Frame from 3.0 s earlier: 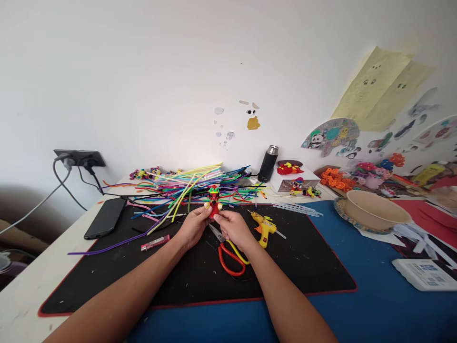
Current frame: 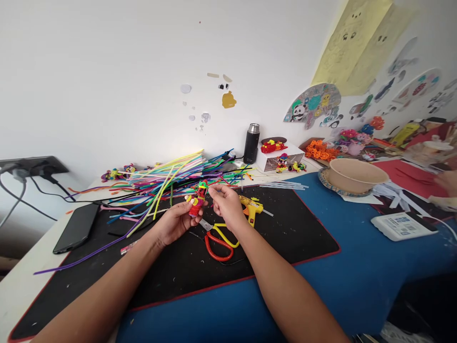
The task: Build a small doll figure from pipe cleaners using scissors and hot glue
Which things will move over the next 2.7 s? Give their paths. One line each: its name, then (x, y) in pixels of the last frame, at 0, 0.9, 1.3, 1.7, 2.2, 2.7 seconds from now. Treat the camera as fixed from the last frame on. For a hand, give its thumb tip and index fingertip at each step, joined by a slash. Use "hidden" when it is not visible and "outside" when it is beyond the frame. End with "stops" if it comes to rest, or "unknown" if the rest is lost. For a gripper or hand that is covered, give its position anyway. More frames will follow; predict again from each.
small red pipe cleaner doll: (198, 200) (185, 192) (188, 193) (194, 195) stops
left hand: (195, 203)/(203, 205) (185, 193)/(192, 191) (188, 194)/(193, 195) (192, 196)/(196, 199) (196, 201)/(195, 198) (197, 202)/(197, 197)
right hand: (208, 188)/(210, 191) (208, 189)/(213, 194) (209, 189)/(214, 197) (206, 189)/(210, 194) (204, 191)/(207, 196) (197, 197)/(201, 201)

